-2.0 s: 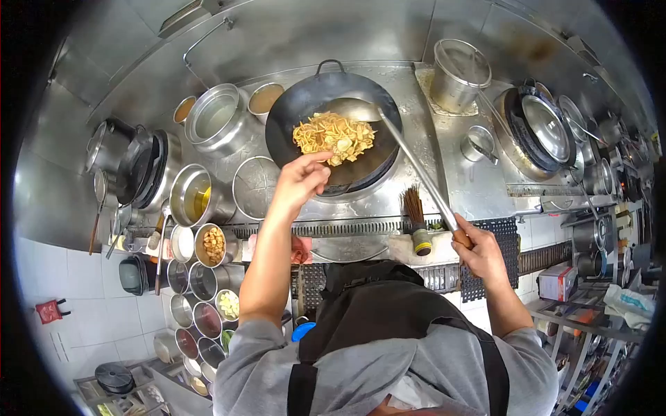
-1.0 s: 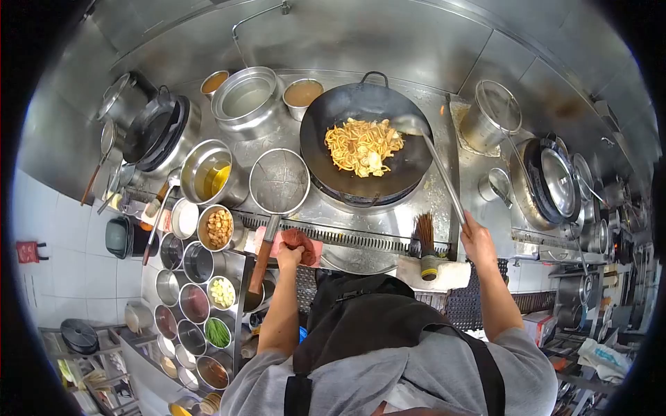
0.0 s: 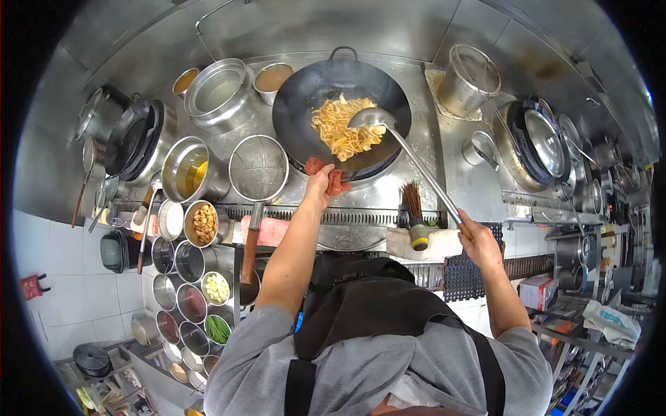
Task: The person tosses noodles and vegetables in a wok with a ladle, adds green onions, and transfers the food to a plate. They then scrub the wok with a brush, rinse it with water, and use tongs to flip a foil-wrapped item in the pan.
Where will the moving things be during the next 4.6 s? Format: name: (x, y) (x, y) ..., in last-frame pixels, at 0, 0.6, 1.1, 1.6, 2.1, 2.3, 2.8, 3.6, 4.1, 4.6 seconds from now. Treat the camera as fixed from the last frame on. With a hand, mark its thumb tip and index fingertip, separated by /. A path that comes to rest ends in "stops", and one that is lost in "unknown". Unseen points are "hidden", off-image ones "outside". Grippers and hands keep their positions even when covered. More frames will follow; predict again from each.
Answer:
long steel ladle with wooden grip: (414, 159) (393, 168) (401, 178) (402, 180) (415, 182) (430, 175) (425, 166) (311, 70) (252, 56) (214, 96)
red cloth: (328, 176) (326, 191) (329, 183) (328, 182) (327, 185) (329, 178) (327, 174) (279, 226) stops
left hand: (333, 166)/(340, 170) (329, 191)/(333, 182) (333, 179)/(339, 181) (329, 177)/(335, 175) (329, 182)/(334, 174) (331, 174)/(335, 172) (330, 167)/(337, 170) (288, 231)/(267, 225) (257, 255)/(247, 249) (249, 259)/(241, 254)
right hand: (463, 235)/(462, 211) (439, 235)/(439, 212) (456, 241)/(450, 218) (459, 241)/(454, 216) (474, 250)/(470, 226) (483, 242)/(480, 221) (471, 235)/(470, 215) (356, 118)/(351, 97) (297, 71)/(292, 66) (228, 100)/(230, 102)

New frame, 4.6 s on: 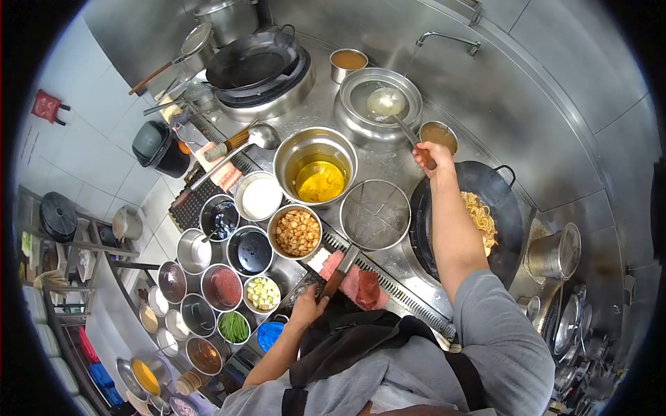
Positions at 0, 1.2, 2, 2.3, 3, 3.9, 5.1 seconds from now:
long steel ladle with wooden grip: (405, 128) (525, 324) (488, 343) (492, 326) (506, 319) (490, 345) (473, 350)
left hand: (327, 300)/(317, 287) (467, 360)/(474, 353) (456, 368)/(476, 351) (477, 340)/(480, 327) (497, 329)/(500, 317) (451, 371)/(463, 363) outside/(444, 415)
right hand: (417, 146)/(415, 148) (504, 361)/(513, 352) (475, 359)/(469, 354) (461, 357)/(464, 357) (473, 362)/(473, 357) (461, 381)/(475, 370) outside

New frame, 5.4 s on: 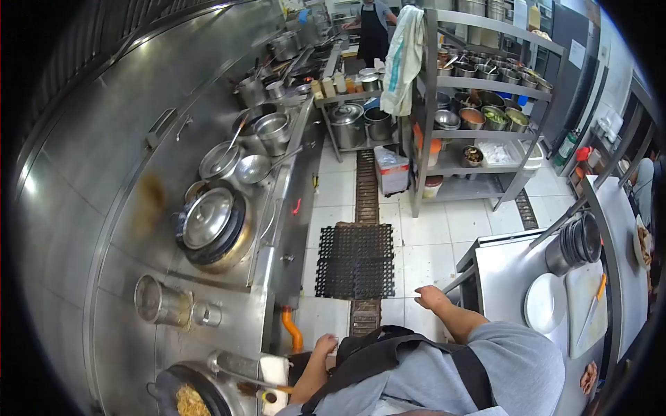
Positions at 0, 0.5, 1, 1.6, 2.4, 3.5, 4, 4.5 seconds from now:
left hand: (336, 340)/(335, 336) (334, 309)/(334, 311) (354, 192)/(355, 192) (413, 185)/(413, 186) (476, 182)/(476, 186) (542, 165)/(540, 166) (541, 167)/(540, 170) (556, 155)/(554, 156)
right hand: (416, 299)/(416, 292) (457, 303)/(458, 304) (463, 214)/(468, 211) (493, 224)/(493, 227) (505, 223)/(506, 225) (575, 207)/(574, 209) (589, 203)/(589, 205) (596, 178)/(596, 181)

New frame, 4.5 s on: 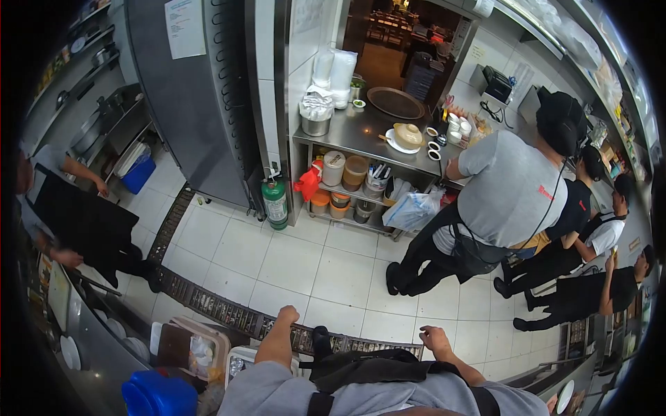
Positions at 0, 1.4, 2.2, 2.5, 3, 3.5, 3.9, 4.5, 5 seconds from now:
left hand: (296, 318)/(293, 318) (336, 392)/(330, 387) (311, 351)/(308, 348) (297, 352)/(294, 348) (306, 343)/(302, 341) (304, 346)/(298, 345) stops
right hand: (421, 335)/(421, 329) (445, 393)/(445, 388) (429, 373)/(430, 371) (421, 364)/(421, 360) (420, 372)/(420, 367) (417, 371)/(417, 366) (417, 372)/(416, 368) (417, 374)/(418, 370) (420, 376)/(420, 373)

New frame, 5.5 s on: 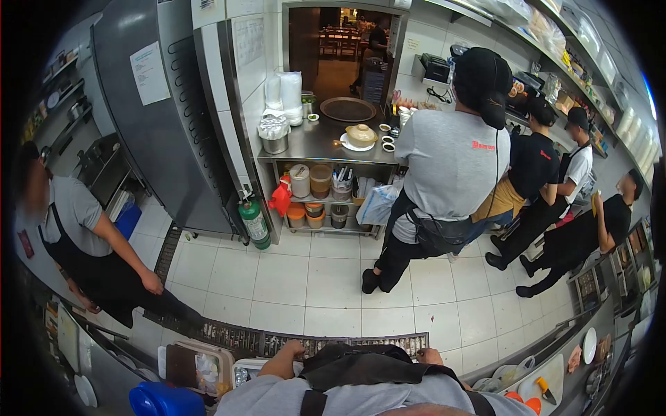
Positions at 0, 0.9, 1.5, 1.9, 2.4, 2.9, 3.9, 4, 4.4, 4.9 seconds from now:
left hand: (301, 353)/(298, 351) (323, 365)/(323, 362) (371, 331)/(364, 329) (433, 330)/(432, 328) (409, 412)/(408, 406) outside unknown
right hand: (418, 355)/(418, 353) (445, 372)/(444, 369) outside outside outside unknown

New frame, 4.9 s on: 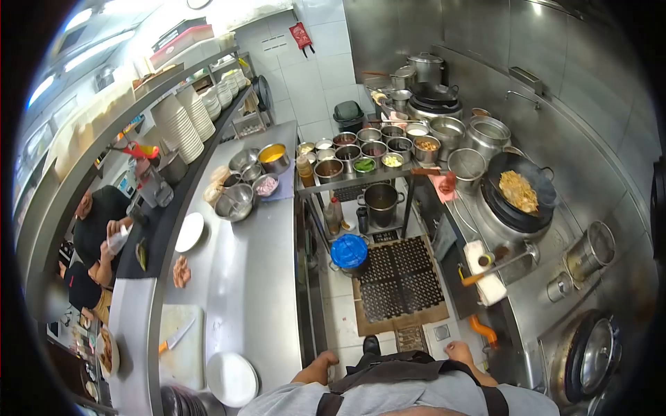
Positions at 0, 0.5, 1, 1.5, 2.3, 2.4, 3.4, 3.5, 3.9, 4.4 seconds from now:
long steel ladle with wooden grip: (502, 266) (502, 266) (502, 266) (505, 272) (529, 248) (537, 235) (519, 198) (516, 197) (527, 218) (517, 216)
red cloth: (447, 184) (447, 184) (447, 184) (447, 184) (449, 186) (448, 186) (491, 187) (491, 187) (491, 188) (485, 181)
left hand: (338, 361)/(336, 362) (343, 301)/(340, 303) (367, 247)/(366, 246) (424, 214)/(420, 217) (448, 188)/(446, 183) (450, 187)/(447, 183) (495, 182)/(495, 190) (496, 185)/(496, 191) (495, 189)/(497, 192) (487, 183)/(489, 186)
right hand: (445, 349)/(447, 348) (429, 280)/(429, 277) (471, 219)/(472, 218) (478, 274)/(485, 279) (489, 242)/(489, 245) (492, 227)/(492, 229) (509, 202)/(517, 201) (510, 208)/(517, 202) (522, 235)/(530, 225) (510, 226)/(518, 216)

